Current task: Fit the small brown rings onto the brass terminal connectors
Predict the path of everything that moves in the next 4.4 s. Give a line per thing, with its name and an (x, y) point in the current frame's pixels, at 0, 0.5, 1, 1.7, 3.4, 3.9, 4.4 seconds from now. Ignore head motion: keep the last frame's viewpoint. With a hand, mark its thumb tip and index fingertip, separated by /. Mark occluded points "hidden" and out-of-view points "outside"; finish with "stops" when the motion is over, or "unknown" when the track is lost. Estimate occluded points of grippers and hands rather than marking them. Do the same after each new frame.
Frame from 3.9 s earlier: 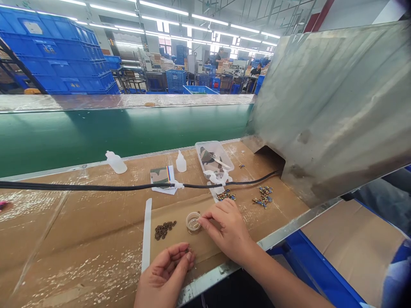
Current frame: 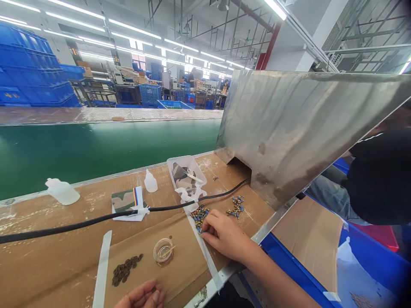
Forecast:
brass terminal connector: (201, 230) (203, 232) (179, 285) (176, 289) (173, 289) (171, 291) (169, 287)
right hand: (206, 234)/(204, 233) (204, 237)/(202, 231) (179, 284)/(187, 274) (178, 294)/(180, 291) (182, 294)/(180, 307) (178, 296)/(178, 304) (177, 292)/(177, 298)

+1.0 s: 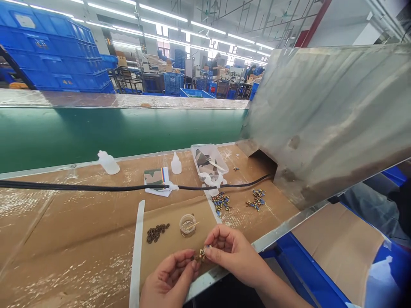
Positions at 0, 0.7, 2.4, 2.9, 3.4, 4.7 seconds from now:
brass terminal connector: (202, 252) (198, 255) (196, 255) (194, 256) (193, 253) (193, 253)
right hand: (204, 252)/(208, 246) (200, 260)/(202, 258) (203, 261)/(202, 271) (200, 262)/(200, 268) (199, 259)/(200, 263) (199, 257)/(200, 265)

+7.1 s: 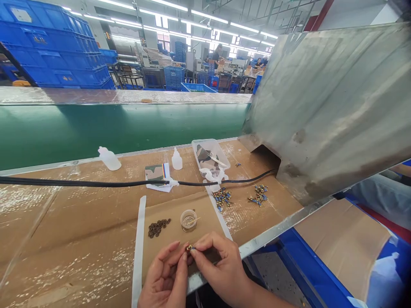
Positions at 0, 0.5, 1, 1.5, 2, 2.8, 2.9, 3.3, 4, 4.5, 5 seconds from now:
left hand: (187, 256)/(177, 245) (186, 252)/(177, 243) (187, 256)/(177, 247) (189, 262)/(187, 249) (191, 259)/(193, 248) (188, 259)/(181, 243) (188, 259)/(181, 244) (190, 259)/(183, 244) (185, 254)/(173, 240) (184, 253)/(170, 240) (187, 256)/(175, 241)
right hand: (195, 252)/(196, 256) (195, 254)/(195, 257) (195, 255)/(194, 258) (198, 253)/(199, 263) (197, 252)/(200, 259) (197, 252)/(194, 261) (197, 252)/(193, 263) (196, 249)/(191, 256) (192, 249)/(187, 249) (193, 248)/(189, 250) (194, 248)/(191, 255)

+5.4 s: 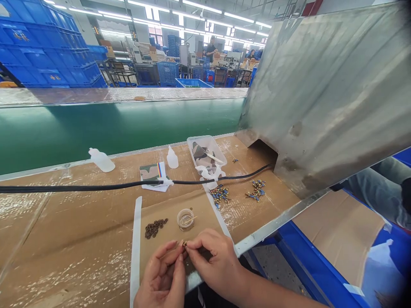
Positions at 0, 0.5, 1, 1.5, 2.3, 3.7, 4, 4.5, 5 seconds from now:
left hand: (184, 255)/(174, 244) (183, 255)/(173, 244) (182, 254)/(172, 244) (181, 256)/(171, 245) (180, 254)/(170, 242) (183, 254)/(181, 245) (183, 254)/(182, 244) stops

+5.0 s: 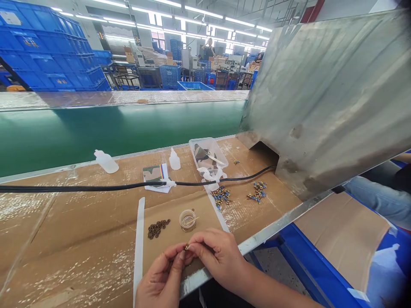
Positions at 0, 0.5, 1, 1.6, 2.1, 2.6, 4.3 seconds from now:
small brown ring: (185, 248) (186, 249) (187, 250) (188, 250) (175, 256) (178, 255) hidden
brass terminal connector: (187, 247) (188, 248) (189, 248) (190, 248) (196, 237) (199, 233) (200, 233)
left hand: (186, 253)/(186, 246) (186, 253)/(187, 247) (189, 254)/(189, 248) (190, 256)/(191, 250) (178, 257)/(176, 252) (182, 259)/(177, 252) unknown
right hand: (191, 247)/(189, 258) (193, 244)/(191, 256) (194, 245)/(191, 257) (196, 252)/(191, 258) (201, 236)/(197, 238) (204, 234)/(200, 232) (205, 232)/(200, 233)

